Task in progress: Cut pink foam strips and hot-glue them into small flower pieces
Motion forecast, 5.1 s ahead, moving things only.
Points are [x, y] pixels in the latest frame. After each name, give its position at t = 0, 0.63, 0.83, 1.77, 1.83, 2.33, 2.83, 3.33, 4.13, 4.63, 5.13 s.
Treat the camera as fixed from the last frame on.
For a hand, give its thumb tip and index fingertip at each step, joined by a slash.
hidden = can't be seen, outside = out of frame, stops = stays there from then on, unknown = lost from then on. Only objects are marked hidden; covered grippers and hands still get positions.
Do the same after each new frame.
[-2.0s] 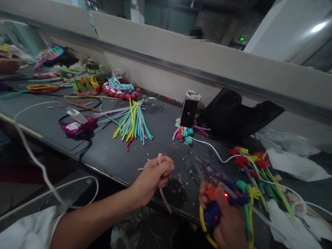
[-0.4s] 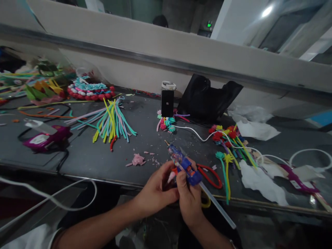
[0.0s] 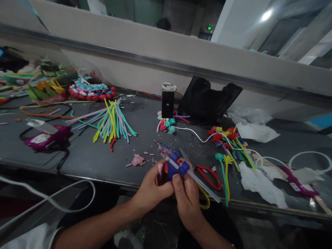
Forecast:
blue hot glue gun: [174, 163] [151, 150] [152, 152] [154, 155] [153, 155] [154, 155] [155, 157] [155, 155] [163, 173] stops
red and yellow handled scissors: [196, 169] [192, 169] [192, 169] [181, 157] [181, 157] [178, 164] [181, 168] [180, 166] [187, 157] [187, 157] [187, 163]
long pink strip with rolled tip: [160, 170] [144, 158] [145, 159] [146, 162] [146, 162] [146, 161] [148, 162] [148, 161] [153, 178] stops
left hand: [178, 183]/[176, 171] [162, 164]/[155, 162] [164, 165]/[156, 165] [166, 168]/[158, 170] [166, 168]/[158, 169] [166, 171]/[160, 166] [167, 173]/[162, 168] [167, 169]/[162, 167] [166, 193]/[172, 182] [167, 192]/[172, 181] [169, 192]/[172, 182]
right hand: [175, 177]/[175, 163] [197, 180]/[198, 167] [196, 180]/[196, 167] [194, 165]/[183, 158] [192, 166]/[181, 158] [185, 166]/[176, 157] [188, 173]/[179, 160] [188, 174]/[180, 156] [178, 177]/[187, 153] [177, 175]/[187, 154] [178, 174]/[186, 152]

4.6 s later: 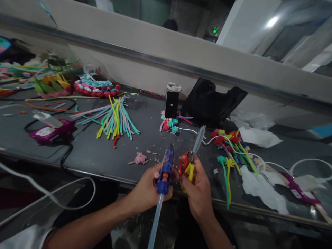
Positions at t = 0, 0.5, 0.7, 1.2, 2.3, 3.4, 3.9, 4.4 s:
blue hot glue gun: [166, 171] [167, 172] [167, 172] [166, 172] [160, 163] [162, 163] stops
red and yellow handled scissors: [191, 158] [193, 163] [194, 165] [194, 167] [197, 167] [199, 167] [200, 167] [202, 169]
long pink strip with rolled tip: [157, 176] [157, 176] [157, 177] [157, 176] [153, 168] [155, 168] stops
left hand: [171, 190]/[176, 180] [173, 191]/[176, 181] [174, 190]/[176, 181] [173, 189]/[176, 181] [172, 178]/[170, 173] stops
right hand: [180, 175]/[191, 154] [182, 173]/[190, 152] [183, 173]/[191, 154] [184, 171]/[189, 155] [189, 170]/[192, 155] [193, 167]/[196, 155] [194, 166]/[195, 156] [197, 166]/[197, 156]

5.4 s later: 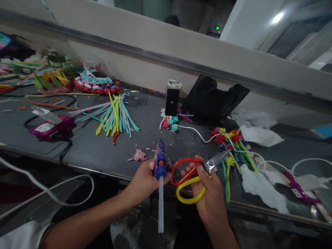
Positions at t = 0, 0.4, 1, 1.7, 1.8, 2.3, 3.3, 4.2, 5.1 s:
blue hot glue gun: [161, 160] [160, 160] [162, 161] [164, 169] [164, 170] [168, 176] [167, 176] [165, 168] [166, 167]
red and yellow handled scissors: [204, 168] [208, 169] [212, 170] [208, 171] [206, 171] [203, 171] [209, 172] [220, 162] [189, 163]
long pink strip with rolled tip: [153, 165] [153, 165] [153, 167] [153, 171] [154, 172] [157, 177] [157, 176] [155, 172] [157, 171]
left hand: [174, 175]/[167, 174] [174, 173]/[169, 172] [175, 177]/[170, 174] [174, 182]/[176, 168] [176, 182]/[176, 168] [180, 187]/[182, 171] [178, 187]/[180, 171] [173, 183]/[175, 176] [175, 185]/[175, 176]
right hand: [201, 166]/[200, 157] [202, 168]/[205, 156] [204, 169]/[211, 156] [200, 172]/[204, 157] [196, 172]/[201, 158] [196, 174]/[197, 160] [201, 175]/[203, 161] [208, 169]/[219, 155] [186, 173]/[193, 158]

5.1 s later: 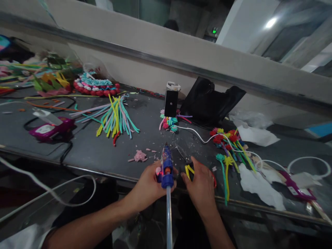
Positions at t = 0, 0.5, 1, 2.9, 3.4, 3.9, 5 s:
blue hot glue gun: [167, 167] [166, 164] [168, 165] [200, 172] [194, 176] [187, 180] [192, 183]
long pink strip with rolled tip: [158, 171] [159, 166] [161, 166] [155, 164] [158, 157] [152, 165] [148, 164]
left hand: [175, 184]/[176, 175] [175, 179]/[173, 170] [176, 181]/[174, 173] [160, 156]/[165, 167] [161, 156]/[166, 161] [159, 157]/[164, 162] [156, 152]/[160, 157]
right hand: [186, 172]/[192, 158] [168, 184]/[170, 159] [161, 184]/[167, 158] [193, 175]/[188, 171] [187, 177]/[183, 177] [180, 184]/[175, 181] [184, 186]/[181, 181]

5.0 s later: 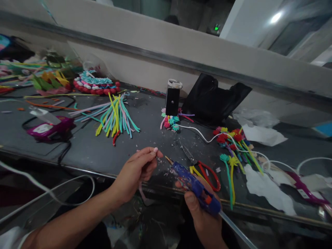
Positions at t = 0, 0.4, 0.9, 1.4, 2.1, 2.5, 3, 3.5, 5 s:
blue hot glue gun: [196, 187] [202, 183] [198, 187] [199, 191] [201, 191] [210, 187] [214, 195] [214, 194] [207, 190]
long pink strip with rolled tip: [148, 166] [159, 160] [160, 160] [161, 163] [161, 165] [161, 165] [160, 165] [161, 165] [162, 168]
left hand: [156, 153]/[161, 158] [162, 159]/[162, 163] [162, 160]/[164, 163] [163, 163]/[163, 168] [163, 166]/[163, 171] [162, 165]/[161, 171] [163, 166]/[162, 171] [162, 167]/[161, 172] [163, 167]/[166, 175]
right hand: [187, 191]/[183, 184] [191, 185]/[187, 182] [189, 188]/[187, 189] [188, 192]/[189, 187] [187, 196]/[190, 193] [190, 188]/[190, 185] [190, 199]/[192, 192] [193, 191]/[196, 188] [196, 189]/[197, 210]

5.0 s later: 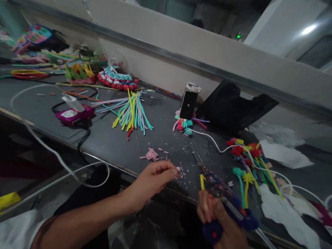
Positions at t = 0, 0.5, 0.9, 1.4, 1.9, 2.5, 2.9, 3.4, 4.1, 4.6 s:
blue hot glue gun: [226, 202] [227, 200] [222, 193] [205, 184] [199, 183] [135, 127] [123, 125] [125, 127] [128, 127] [124, 129]
long pink strip with rolled tip: [177, 169] [178, 170] [178, 172] [180, 191] [178, 200] [116, 144] [108, 136] [115, 135] [119, 137] [116, 138]
left hand: [180, 169]/[180, 177] [181, 169]/[179, 178] [182, 172]/[179, 180] [192, 212]/[188, 196] [184, 209]/[189, 198] [131, 146]/[128, 145] [118, 140]/[115, 139] [121, 140]/[118, 141] [124, 142]/[122, 142] [120, 142]/[118, 142]
right hand: [214, 198]/[211, 221] [222, 196]/[222, 225] [210, 188]/[208, 198] [206, 183]/[191, 179] [195, 182]/[182, 174] [187, 178]/[193, 160] [177, 167]/[176, 156] [162, 150]/[160, 149] [145, 156]/[146, 153] [186, 134]/[183, 133]

